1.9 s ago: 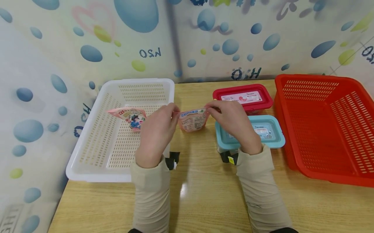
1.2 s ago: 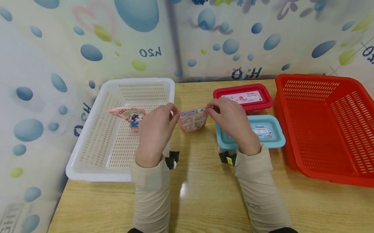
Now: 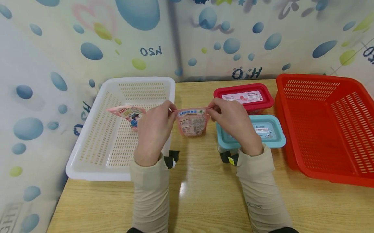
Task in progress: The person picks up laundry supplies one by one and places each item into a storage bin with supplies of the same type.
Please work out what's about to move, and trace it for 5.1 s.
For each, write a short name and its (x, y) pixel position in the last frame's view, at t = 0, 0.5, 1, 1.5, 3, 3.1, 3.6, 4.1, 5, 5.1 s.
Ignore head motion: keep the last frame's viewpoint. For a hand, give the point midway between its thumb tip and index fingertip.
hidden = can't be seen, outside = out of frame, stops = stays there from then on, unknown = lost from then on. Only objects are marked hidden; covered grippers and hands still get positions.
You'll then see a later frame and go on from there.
pink detergent pouch with blue lettering: (192, 122) (192, 123) (192, 121) (192, 117) (194, 112) (194, 112) (192, 111) (192, 110) (185, 113) (184, 113)
left hand: (173, 112) (173, 111) (172, 109) (172, 107) (171, 98) (170, 98) (167, 96) (167, 94) (157, 96) (157, 97)
right hand: (204, 113) (204, 113) (203, 111) (205, 106) (211, 96) (211, 96) (210, 95) (210, 94) (204, 98) (203, 98)

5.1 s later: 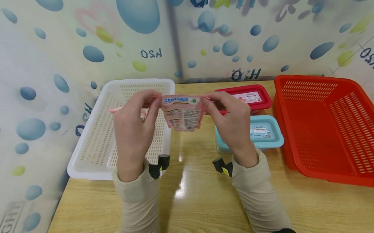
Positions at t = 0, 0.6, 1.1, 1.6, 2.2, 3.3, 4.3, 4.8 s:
pink detergent pouch with blue lettering: (183, 113) (177, 114) (166, 114) (156, 116) (140, 121) (127, 126) (125, 130) (124, 131)
left hand: (156, 98) (151, 100) (137, 99) (124, 101) (104, 102) (86, 108) (85, 110) (86, 112)
right hand: (201, 98) (195, 101) (182, 101) (170, 103) (151, 110) (135, 118) (133, 121) (131, 124)

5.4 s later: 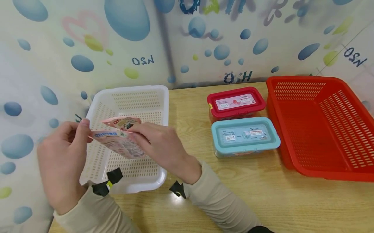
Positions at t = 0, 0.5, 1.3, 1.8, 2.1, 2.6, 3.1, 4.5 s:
left hand: (81, 126) (86, 127) (88, 132) (90, 133) stops

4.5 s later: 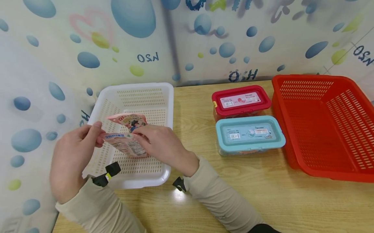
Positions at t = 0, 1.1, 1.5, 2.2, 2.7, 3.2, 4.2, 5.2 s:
left hand: (96, 131) (124, 115) (150, 117) (187, 118) (206, 117) (214, 117) (219, 118) (220, 124)
right hand: (129, 136) (153, 121) (172, 114) (214, 111) (244, 107) (269, 103) (262, 111) (268, 119)

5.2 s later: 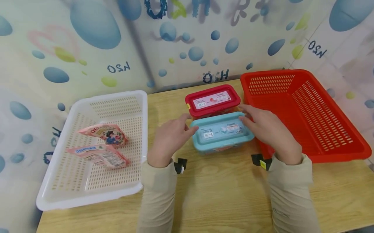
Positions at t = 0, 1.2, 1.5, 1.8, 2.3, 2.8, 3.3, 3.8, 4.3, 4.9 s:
right hand: (236, 115) (236, 115) (237, 116) (237, 116) (236, 118) (238, 121) (238, 122) (235, 125) stops

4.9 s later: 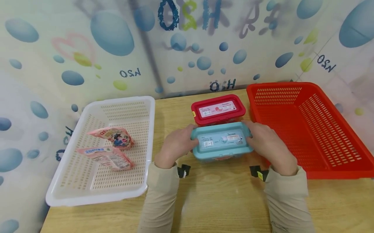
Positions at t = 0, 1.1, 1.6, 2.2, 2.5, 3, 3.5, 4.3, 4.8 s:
laundry pod box with light blue lid: (222, 140) (222, 136) (222, 134) (223, 128) (226, 126) (228, 122) (230, 118) (241, 115) (262, 113)
left hand: (194, 135) (193, 126) (194, 122) (195, 120) (194, 118) (195, 114) (195, 111) (208, 114) (230, 117)
right hand: (240, 132) (242, 127) (242, 125) (246, 117) (251, 114) (254, 108) (256, 106) (272, 106) (292, 105)

